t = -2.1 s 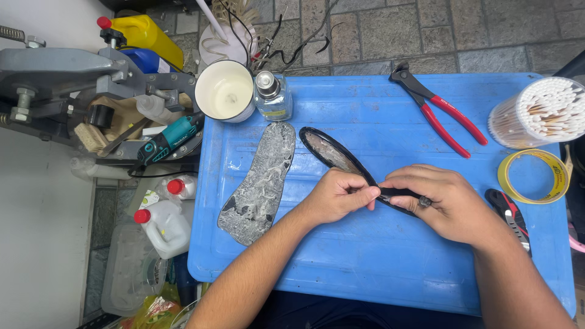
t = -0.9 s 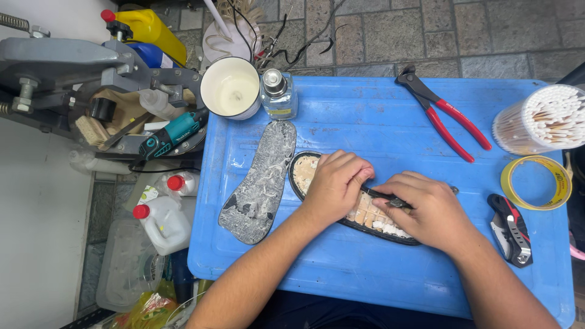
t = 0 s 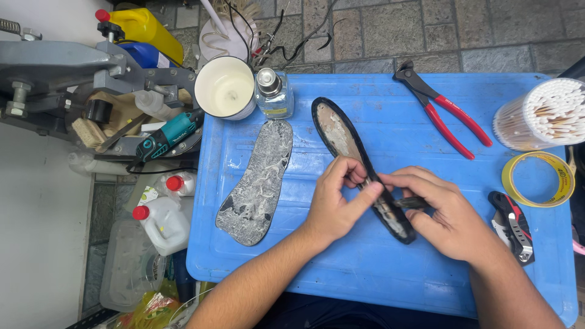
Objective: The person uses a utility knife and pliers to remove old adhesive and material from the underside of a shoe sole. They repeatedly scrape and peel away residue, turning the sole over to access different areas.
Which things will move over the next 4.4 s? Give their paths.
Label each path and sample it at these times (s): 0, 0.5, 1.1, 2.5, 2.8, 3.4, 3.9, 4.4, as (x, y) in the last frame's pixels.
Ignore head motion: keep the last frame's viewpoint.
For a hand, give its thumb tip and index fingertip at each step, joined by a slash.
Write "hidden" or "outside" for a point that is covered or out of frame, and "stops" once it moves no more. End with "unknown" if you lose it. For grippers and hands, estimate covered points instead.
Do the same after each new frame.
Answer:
tan shoe sole with black rim: (365, 170) (363, 170) (378, 173) (387, 175) stops
slim gray and red utility knife: (411, 203) (444, 176) (505, 152) (470, 177) (469, 177) (468, 182) (468, 184) (467, 190)
left hand: (381, 186)/(363, 174) (387, 195)/(390, 166) (384, 180)/(382, 162) (384, 183)/(384, 171) stops
right hand: (415, 216)/(386, 180) (449, 156)/(439, 143) (457, 176)/(451, 129) (407, 180)/(410, 171) (405, 182)/(408, 173) (405, 183)/(407, 176) stops

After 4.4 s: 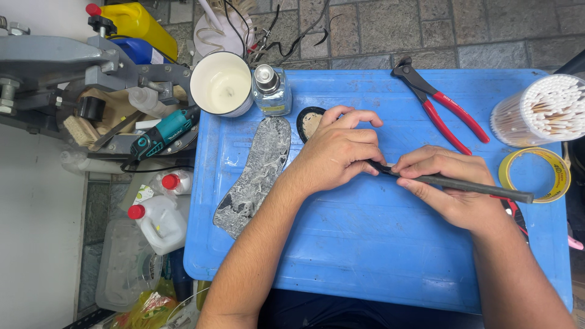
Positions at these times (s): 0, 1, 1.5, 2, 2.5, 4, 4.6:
tan shoe sole with black rim: (380, 167) (380, 170) (379, 172) (381, 166) (381, 171) (339, 175) (345, 188)
slim gray and red utility knife: (462, 185) (456, 183) (456, 187) (465, 175) (461, 180) (417, 140) (424, 143)
left hand: (376, 177)/(379, 163) (377, 172)/(379, 165) (378, 172)/(378, 167) (378, 169)/(378, 161) (379, 171)/(378, 166) (334, 151)/(334, 154) (349, 167)/(348, 166)
right hand: (402, 183)/(404, 175) (395, 182)/(398, 172) (395, 191)/(400, 183) (403, 175)/(406, 167) (400, 182)/(405, 171) (421, 159)/(429, 146) (370, 171)/(370, 156)

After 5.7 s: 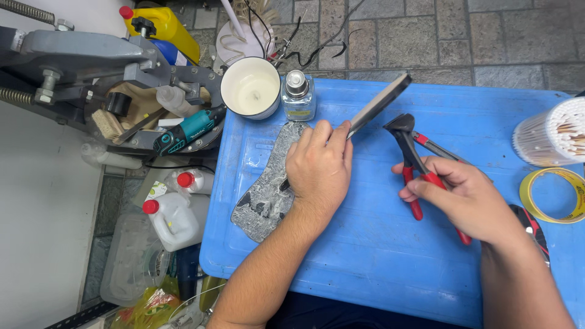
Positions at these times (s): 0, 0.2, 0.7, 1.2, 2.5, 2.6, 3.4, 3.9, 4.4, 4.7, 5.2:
tan shoe sole with black rim: (352, 128) (357, 123) (359, 124) (362, 125) (375, 142) (374, 145) (379, 168) (377, 195) (369, 193) (365, 195) (356, 216)
red-handled end-cutting pliers: (418, 172) (414, 179) (407, 169) (404, 170) (415, 179) (414, 180) (416, 208) (426, 223) (429, 223) (425, 228) (422, 244)
left hand: (349, 140)/(347, 123) (352, 138)/(352, 118) (355, 141)/(353, 121) (359, 144)/(356, 126) (356, 157)/(374, 141) (353, 162)/(370, 146) (368, 177)/(374, 160) (368, 215)/(363, 203) (367, 208)/(380, 188) (373, 208)/(408, 177) (356, 230)/(385, 215)
right hand: (416, 188)/(404, 177) (413, 201)/(414, 202) (398, 192)/(415, 192) (399, 190)/(409, 189) (422, 206)/(407, 161) (423, 206)/(406, 166) (423, 234)/(398, 182) (446, 250)/(397, 202) (443, 248)/(402, 202) (442, 252)/(400, 203) (440, 269)/(394, 221)

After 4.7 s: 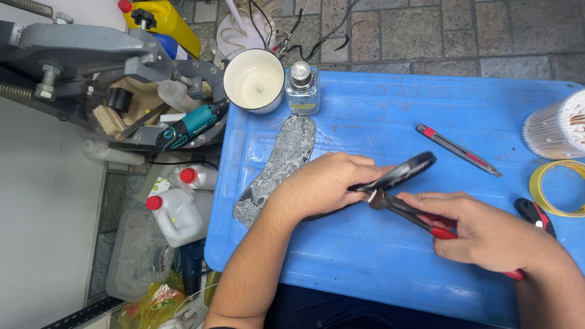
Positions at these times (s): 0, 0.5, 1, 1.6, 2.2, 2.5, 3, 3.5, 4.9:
tan shoe sole with black rim: (366, 188) (356, 210) (352, 178) (364, 200) (391, 183) (392, 179) (389, 208) (391, 208) (392, 203)
red-handled end-cutting pliers: (426, 220) (424, 237) (424, 223) (471, 134) (439, 119) stops
left hand: (373, 201)/(408, 169) (356, 223)/(386, 208) (358, 174)/(365, 162) (374, 208)/(390, 189) (393, 166)/(390, 149) (390, 157)/(385, 145) (400, 181)/(398, 158) (393, 162)/(391, 161) (394, 176)/(398, 157)
right hand: (443, 246)/(401, 196) (441, 262)/(394, 215) (445, 242)/(406, 208) (500, 143)/(486, 117) (456, 141)/(460, 119) (408, 167)/(409, 143) (408, 184)/(396, 155) (392, 188)/(387, 159) (400, 176)/(388, 162)

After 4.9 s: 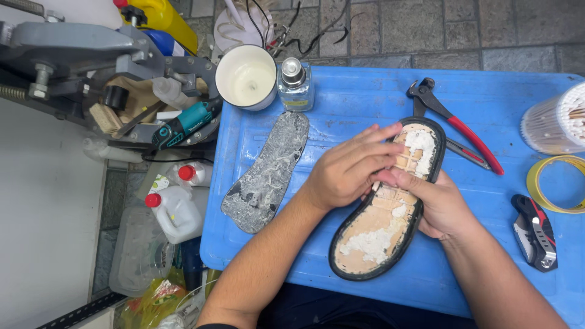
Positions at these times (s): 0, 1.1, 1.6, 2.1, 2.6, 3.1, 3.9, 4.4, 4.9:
tan shoe sole with black rim: (389, 201) (389, 207) (383, 208) (382, 221) (390, 218) (380, 221) (384, 217) (372, 214) (372, 215)
left hand: (390, 174)/(393, 155) (381, 153)/(385, 155) (370, 138)/(376, 158) (356, 128)/(365, 150) (402, 206)/(404, 160) (414, 211)/(400, 128) (413, 198)/(374, 107) (392, 195)/(378, 107) (392, 197)/(383, 108)
right hand: (398, 173)/(386, 158) (383, 185)/(370, 170) (378, 187)/(369, 171) (369, 203)/(359, 192) (399, 194)/(383, 179) (391, 201)/(372, 174) (415, 193)/(404, 173) (404, 189)/(400, 172) (405, 180)/(401, 170)

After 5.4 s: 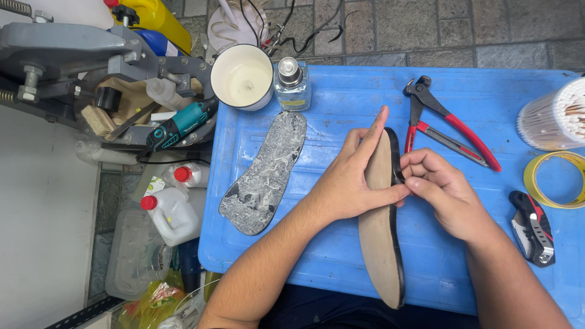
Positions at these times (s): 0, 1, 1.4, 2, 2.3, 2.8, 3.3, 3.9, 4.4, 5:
tan shoe sole with black rim: (380, 218) (383, 186) (388, 182) (371, 168) (345, 186) (321, 206) (324, 174) (349, 169) (346, 173) (350, 174)
slim gray and red utility knife: (452, 143) (452, 143) (452, 143) (452, 143) (452, 143) (452, 143) (442, 142) (444, 166) (445, 192) (486, 241)
red-handled end-cutting pliers: (431, 118) (431, 118) (431, 118) (431, 118) (431, 118) (431, 118) (431, 118) (430, 135) (430, 154) (428, 162)
left hand: (404, 198)/(384, 109) (386, 164)/(346, 99) (394, 170)/(348, 105) (367, 152)/(320, 120) (304, 180)/(273, 173) (295, 234)/(285, 212) (330, 193)/(312, 172) (354, 200)/(354, 153) (351, 185)/(356, 140) (348, 174)/(353, 147)
right hand: (410, 181)/(399, 169) (402, 190)/(395, 180) (391, 196)/(389, 177) (403, 227)/(397, 189) (392, 206)/(388, 189) (346, 201)/(338, 187) (433, 143)/(449, 122) (455, 187)/(470, 163) (438, 216)/(463, 205) (491, 256)/(494, 255)

